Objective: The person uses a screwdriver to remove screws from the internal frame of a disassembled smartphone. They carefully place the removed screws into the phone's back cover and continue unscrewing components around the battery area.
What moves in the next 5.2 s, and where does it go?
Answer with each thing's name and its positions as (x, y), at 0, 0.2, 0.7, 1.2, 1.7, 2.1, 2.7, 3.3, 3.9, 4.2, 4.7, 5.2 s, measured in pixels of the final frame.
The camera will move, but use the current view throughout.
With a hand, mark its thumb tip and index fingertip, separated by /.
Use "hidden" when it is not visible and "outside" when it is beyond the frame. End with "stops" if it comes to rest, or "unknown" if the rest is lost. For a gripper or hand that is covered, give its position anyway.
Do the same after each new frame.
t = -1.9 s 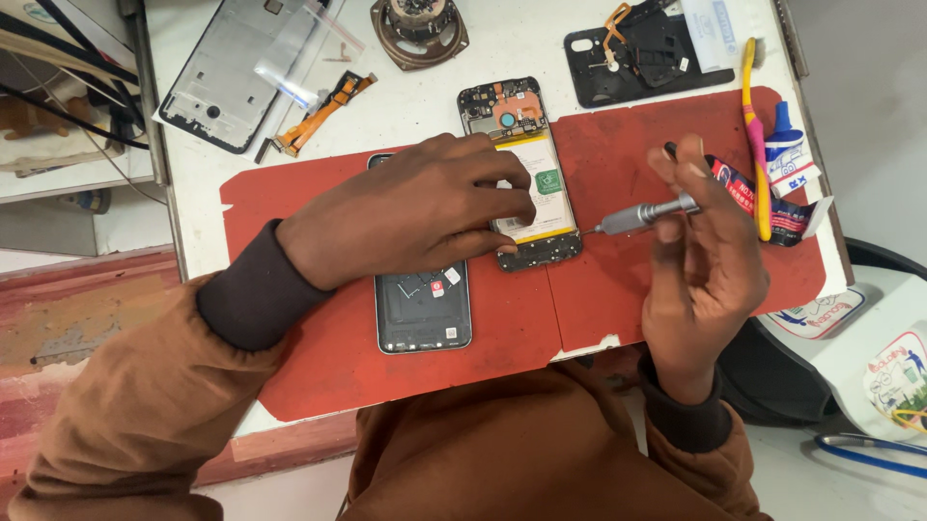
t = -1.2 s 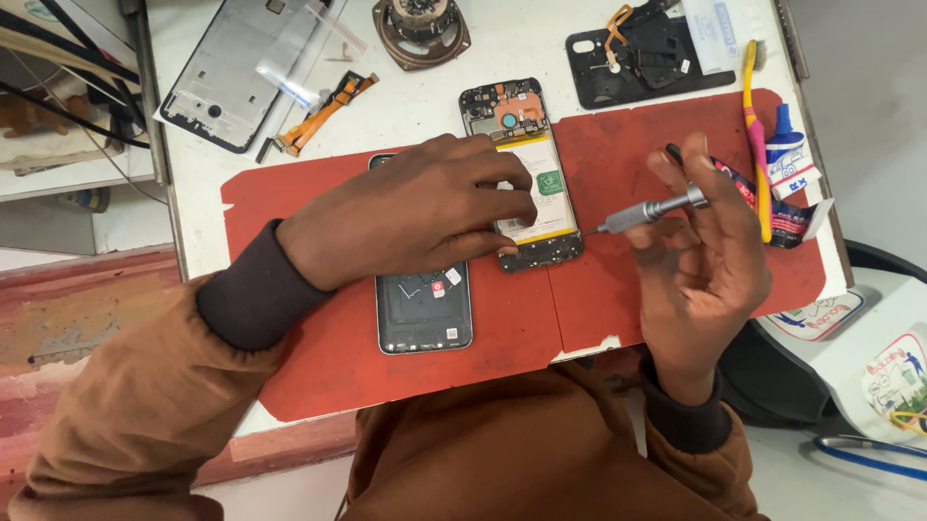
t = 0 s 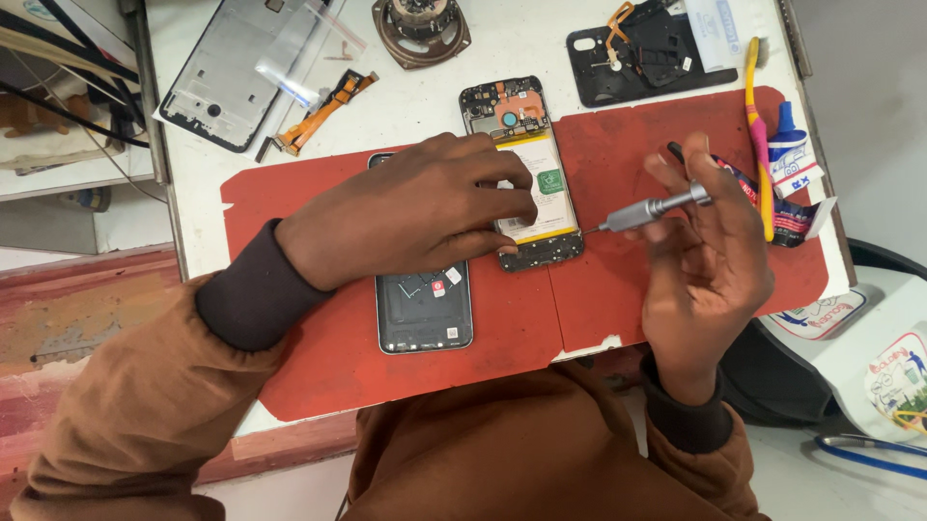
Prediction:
silver precision screwdriver: (650, 210) (652, 211) (651, 212) (652, 205) (652, 210) (642, 213) (639, 214) (637, 211) (634, 210) (633, 210) (631, 210) (641, 212)
right hand: (656, 216)/(700, 168) (664, 216)/(704, 165) (661, 217)/(701, 161) (621, 222)/(700, 164) (631, 223)/(697, 172) (624, 230)/(673, 183) (612, 233)/(660, 188) (604, 227)/(655, 182) (599, 228)/(649, 184) (597, 227)/(650, 182) (621, 225)/(658, 169) (640, 221)/(687, 164)

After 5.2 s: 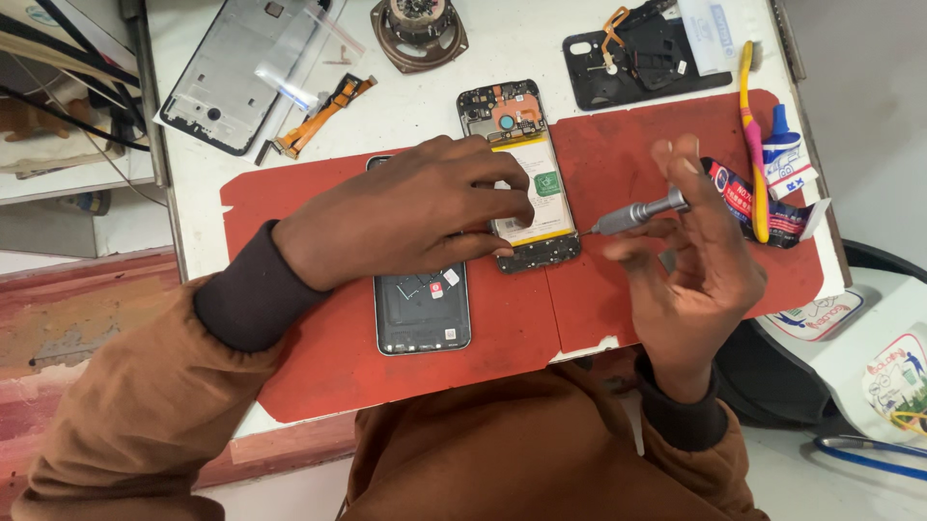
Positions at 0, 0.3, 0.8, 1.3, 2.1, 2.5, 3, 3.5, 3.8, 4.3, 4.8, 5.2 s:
silver precision screwdriver: (639, 213) (644, 212) (634, 207) (672, 219) (637, 204) (633, 208) (646, 210) (638, 238) (630, 238) (618, 205) (591, 230) (592, 235)
left hand: (501, 250)/(518, 222) (510, 253)/(520, 222) (527, 262)/(540, 231) (548, 272)/(541, 246) (450, 266)/(431, 246) (437, 276)/(409, 241) (485, 278)/(452, 249) (531, 277)/(522, 250) (539, 281)/(534, 252) (441, 248)/(418, 217) (447, 263)/(425, 234) (478, 232)/(464, 213)
right hand: (639, 222)/(685, 165) (654, 221)/(691, 168) (612, 227)/(691, 163) (638, 230)/(755, 177) (609, 216)/(684, 155) (606, 222)/(673, 161) (622, 223)/(703, 163) (610, 263)/(705, 194) (609, 258)/(721, 182) (596, 227)/(676, 150) (567, 243)/(620, 193) (587, 240)/(618, 203)

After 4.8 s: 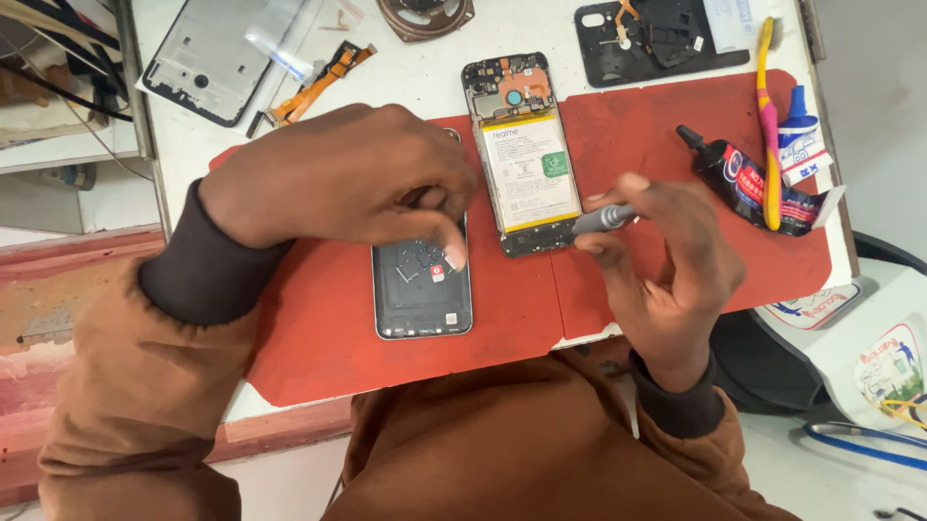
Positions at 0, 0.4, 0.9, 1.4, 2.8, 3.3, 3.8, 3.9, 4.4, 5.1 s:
silver precision screwdriver: (605, 219) (606, 224) (609, 220) (631, 212) (629, 208) (632, 204) (629, 207) (631, 203) (622, 218) (619, 215)
left hand: (453, 250)/(431, 219) (487, 218)/(473, 197) (496, 227)/(481, 207) (494, 224)/(481, 206) (474, 207)/(528, 200) (498, 205)/(510, 144) (488, 198)/(496, 143) (486, 198)/(507, 140) (489, 214)/(518, 132) (489, 215)/(524, 137)
right hand: (579, 231)/(639, 179) (600, 228)/(636, 190) (617, 220)/(643, 180) (638, 211)/(684, 163) (646, 211)/(678, 160) (636, 219)/(677, 162) (622, 225)/(675, 162) (623, 219)/(673, 160) (632, 221)/(674, 163) (622, 223)/(668, 165)

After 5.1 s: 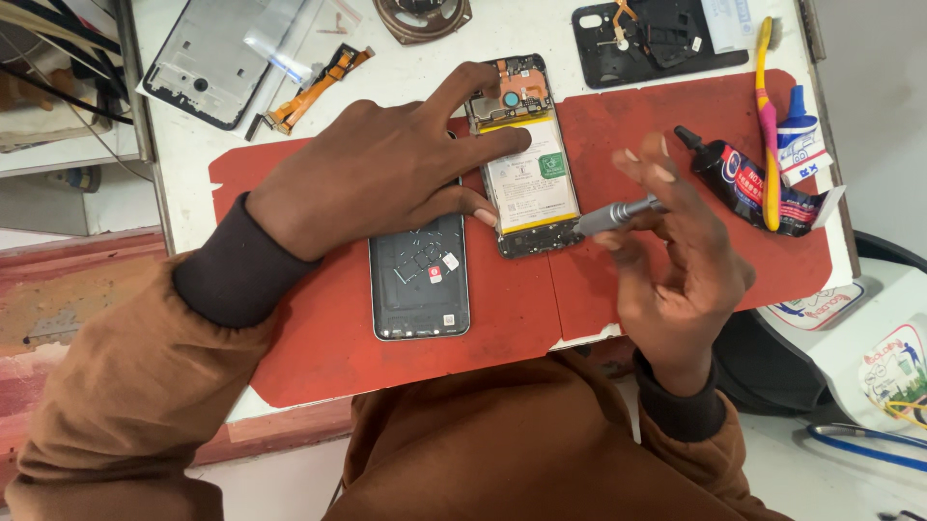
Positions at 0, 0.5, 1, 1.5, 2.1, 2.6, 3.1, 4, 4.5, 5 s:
silver precision screwdriver: (616, 214) (615, 219) (641, 224) (628, 205) (589, 232) (585, 235) (580, 239) (584, 240) (609, 226) (610, 226)
left hand: (487, 214)/(521, 136) (498, 213)/(511, 153) (554, 261)/(546, 225) (456, 252)/(462, 230) (424, 254)/(434, 236) (447, 197)/(460, 183) (451, 198)/(462, 180) (521, 247)/(523, 223) (513, 239)/(522, 223) (513, 241)/(518, 219)
right hand: (619, 222)/(664, 164) (626, 219)/(660, 174) (616, 245)/(718, 179) (603, 223)/(672, 158) (564, 254)/(616, 200) (609, 230)/(608, 206) (582, 240)/(602, 222) (591, 237)/(606, 210) (621, 220)/(633, 179) (613, 234)/(643, 182)

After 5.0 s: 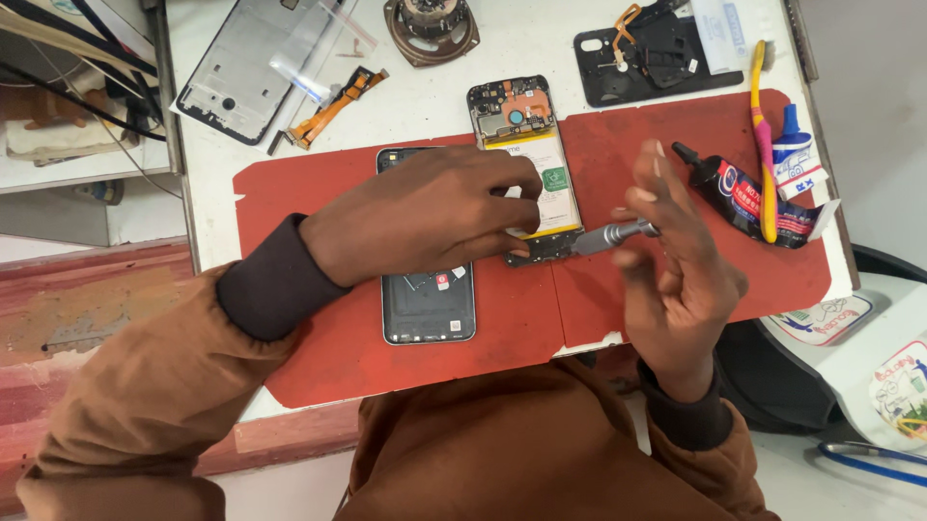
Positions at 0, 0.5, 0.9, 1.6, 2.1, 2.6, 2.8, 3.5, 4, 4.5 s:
silver precision screwdriver: (610, 234) (614, 232) (612, 238) (614, 244) (610, 238) (653, 215) (615, 216) (594, 229) (554, 251) (556, 248)
left hand: (517, 249)/(522, 227) (519, 250)/(521, 224) (527, 263)/(534, 226) (540, 279)/(556, 238) (538, 274)/(554, 230) (517, 262)/(505, 233) (458, 255)/(455, 230) (437, 261)/(430, 230) (472, 240)/(471, 211) (476, 240)/(472, 211)
right hand: (613, 242)/(641, 192) (613, 238)/(649, 190) (623, 236)/(646, 195) (625, 240)/(645, 201) (599, 247)/(648, 196) (607, 231)/(695, 171) (594, 227)/(667, 169) (575, 236)/(620, 185) (565, 243)/(567, 224) (542, 257)/(566, 234)

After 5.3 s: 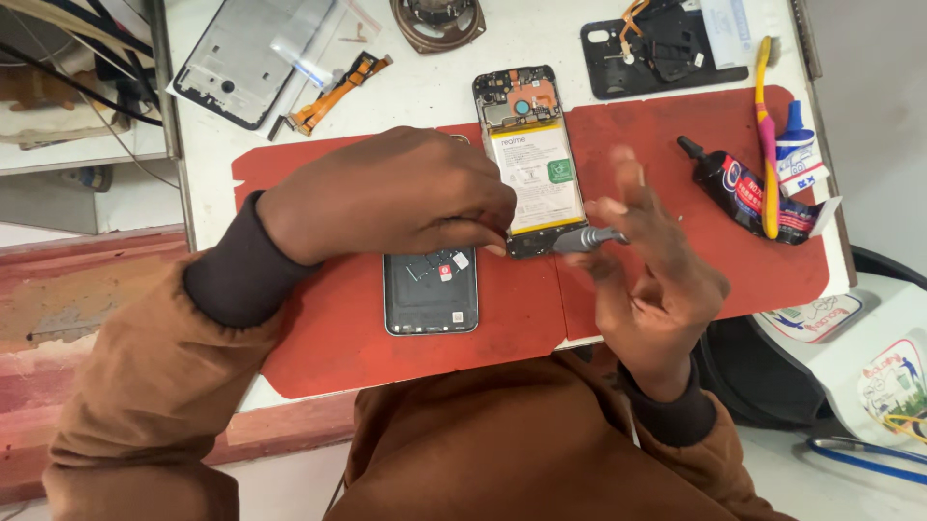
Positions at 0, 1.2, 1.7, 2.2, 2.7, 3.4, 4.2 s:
left hand: (500, 255)/(485, 228) (521, 277)/(533, 228) (514, 272)/(532, 225) (506, 236)/(516, 203) (510, 220)/(514, 204) (508, 226)/(515, 210) (498, 226)/(515, 215)
right hand: (582, 247)/(603, 201) (611, 236)/(626, 197) (588, 251)/(633, 206) (607, 239)/(639, 200) (591, 248)/(640, 193) (599, 250)/(638, 204) (606, 241)/(636, 203)

